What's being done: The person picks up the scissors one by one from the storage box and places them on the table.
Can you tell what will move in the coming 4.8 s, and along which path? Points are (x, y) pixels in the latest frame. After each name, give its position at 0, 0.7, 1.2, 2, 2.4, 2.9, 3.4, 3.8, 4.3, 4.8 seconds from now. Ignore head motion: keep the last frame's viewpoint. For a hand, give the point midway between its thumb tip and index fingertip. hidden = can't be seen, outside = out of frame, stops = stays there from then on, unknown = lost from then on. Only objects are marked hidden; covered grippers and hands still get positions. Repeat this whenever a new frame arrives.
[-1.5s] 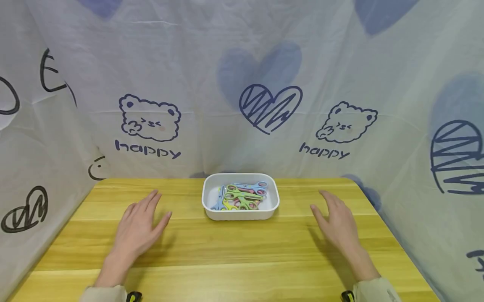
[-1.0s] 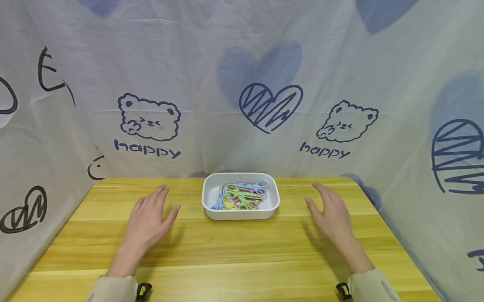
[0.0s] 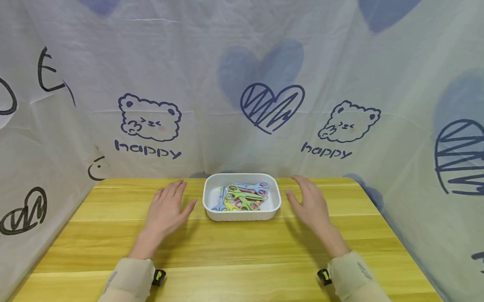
left hand: (191, 188) (201, 187) (205, 189) (207, 192) stops
right hand: (286, 181) (271, 183) (258, 186) (250, 189) (246, 189) (243, 190) stops

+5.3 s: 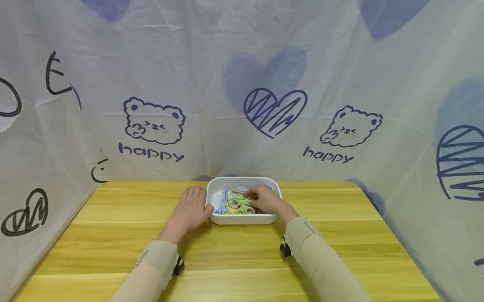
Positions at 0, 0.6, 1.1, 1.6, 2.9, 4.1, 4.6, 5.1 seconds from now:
light green scissors: (244, 200) (243, 200) (243, 196) (248, 193) (276, 218) (282, 250) stops
right hand: (244, 198) (244, 198) (244, 194) (248, 190) (276, 212) (280, 243) stops

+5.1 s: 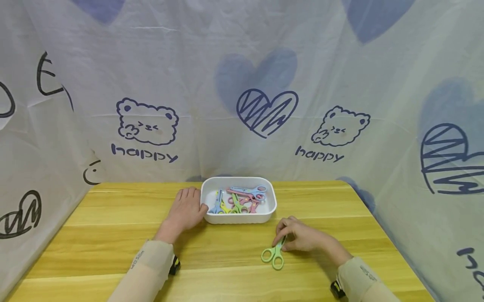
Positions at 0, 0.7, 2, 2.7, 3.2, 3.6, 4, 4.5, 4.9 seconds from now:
light green scissors: (277, 250) (277, 253) (289, 255) (299, 260) stops
right hand: (274, 243) (278, 230) (288, 248) (297, 250) (295, 243) (291, 227) (277, 208) (262, 194) (252, 190)

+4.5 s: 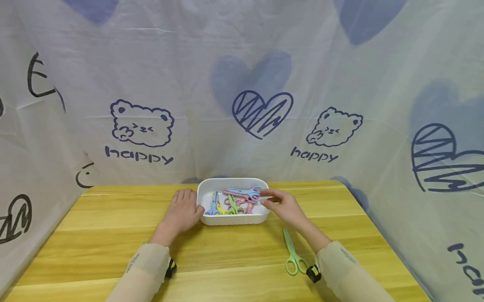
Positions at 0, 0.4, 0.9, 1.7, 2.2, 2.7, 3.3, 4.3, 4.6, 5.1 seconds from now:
right hand: (258, 195) (248, 191) (240, 190) (233, 199) (233, 202) (233, 202) (233, 203) (233, 202) stops

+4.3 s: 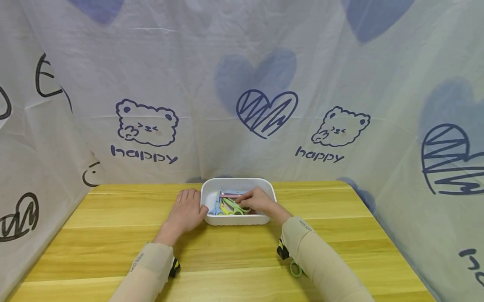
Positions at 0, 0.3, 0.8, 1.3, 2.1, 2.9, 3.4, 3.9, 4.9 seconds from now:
light green scissors: (233, 206) (233, 205) (233, 202) (235, 195) (245, 192) (261, 202) (269, 213) (271, 226) (271, 248)
right hand: (237, 201) (236, 200) (235, 198) (238, 191) (247, 189) (263, 198) (270, 208) (273, 219) (270, 239)

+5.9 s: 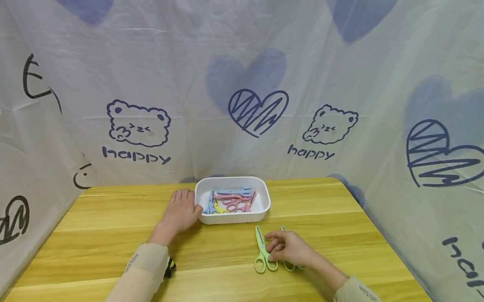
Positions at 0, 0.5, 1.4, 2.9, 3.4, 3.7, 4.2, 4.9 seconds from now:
right hand: (264, 242) (264, 245) (265, 247) (253, 195) (249, 188) (247, 186) (243, 184) (240, 189)

